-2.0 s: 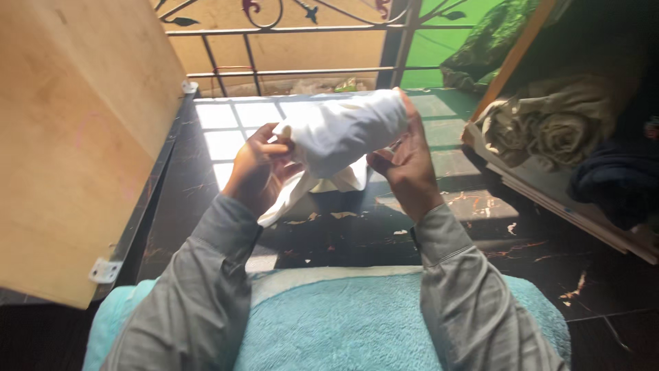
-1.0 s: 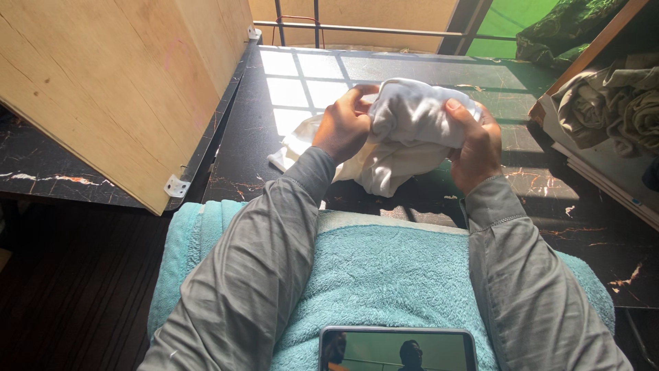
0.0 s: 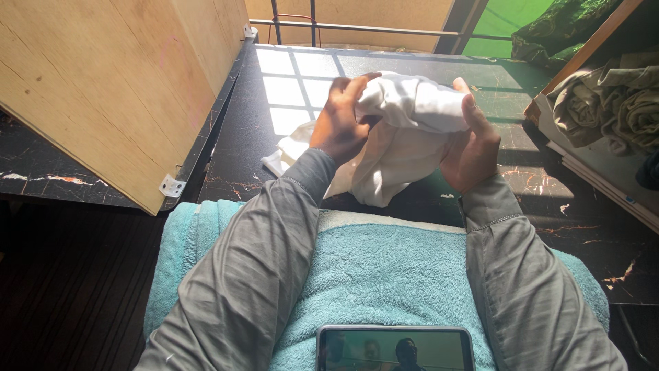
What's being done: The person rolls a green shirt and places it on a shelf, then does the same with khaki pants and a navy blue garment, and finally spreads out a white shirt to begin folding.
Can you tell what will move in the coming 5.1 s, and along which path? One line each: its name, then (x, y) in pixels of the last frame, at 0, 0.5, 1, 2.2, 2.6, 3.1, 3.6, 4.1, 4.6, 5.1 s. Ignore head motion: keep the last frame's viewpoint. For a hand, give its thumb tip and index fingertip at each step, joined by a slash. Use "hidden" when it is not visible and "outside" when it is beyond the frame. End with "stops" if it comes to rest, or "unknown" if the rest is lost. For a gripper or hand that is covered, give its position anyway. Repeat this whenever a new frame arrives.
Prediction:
white polo shirt: (399, 134) (385, 127) (385, 140) (406, 136) (419, 138) (423, 133) (409, 133) (423, 130) (447, 46) (341, 174)
left hand: (374, 117)/(374, 73) (345, 71)/(355, 79) (364, 77)/(368, 102) (382, 94)/(386, 89) (395, 128)/(409, 103) (403, 115)/(402, 107) (399, 87)/(395, 73) (380, 70)/(377, 70) outside (249, 15)/(257, 4)
right hand: (473, 97)/(444, 80) (407, 138)/(418, 97) (408, 127)/(434, 76) (486, 93)/(451, 85) (481, 95)/(446, 90) (517, 87)/(484, 67) (462, 109)/(451, 80) (475, 110)/(490, 81) outside (417, 155)/(432, 131)

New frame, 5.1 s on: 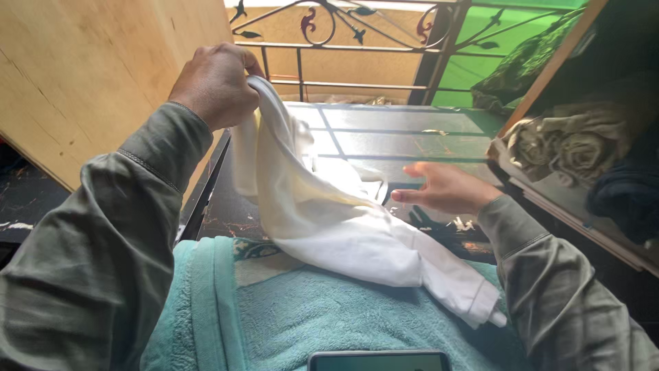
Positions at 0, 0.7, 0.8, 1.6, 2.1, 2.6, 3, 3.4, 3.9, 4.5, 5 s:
white polo shirt: (329, 211) (347, 173) (343, 143) (347, 170) (346, 171) (346, 171) (346, 171) (356, 168) stops
left hand: (249, 89)/(256, 80) (231, 98)/(214, 81) (238, 64)/(231, 70) (241, 226)/(256, 226) (318, 178)/(308, 155) (317, 186)/(302, 161) (312, 181)/(301, 155) (307, 173)/(292, 151) (307, 180)/(288, 159) stops
right hand: (395, 192)/(408, 170) (456, 128)/(454, 143) (483, 67)/(475, 68) (465, 248)/(472, 236) (383, 183)/(387, 160) (431, 173)/(466, 165) (353, 177)/(360, 154) (414, 136)/(446, 119) (415, 165)/(401, 144) (413, 168)/(398, 128) (407, 181)/(389, 166)

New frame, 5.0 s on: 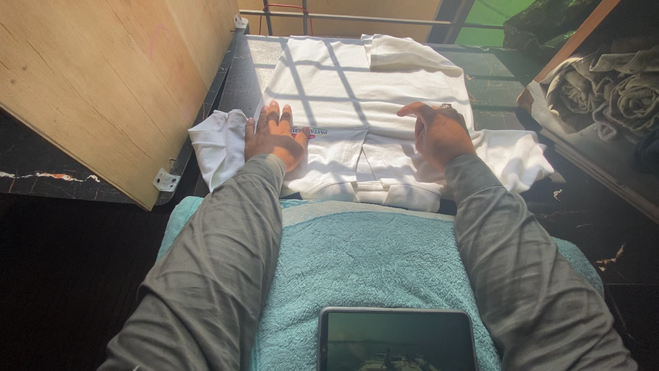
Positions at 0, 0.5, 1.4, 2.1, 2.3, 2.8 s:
left hand: (309, 130)/(288, 107) (317, 135)/(296, 107) (318, 136)/(297, 106) (372, 126)/(359, 88) (442, 116)/(439, 67) outside
right hand: (422, 133)/(403, 115) (385, 138)/(396, 112) (390, 135)/(405, 108) (419, 134)/(436, 94) (473, 132)/(496, 82) outside

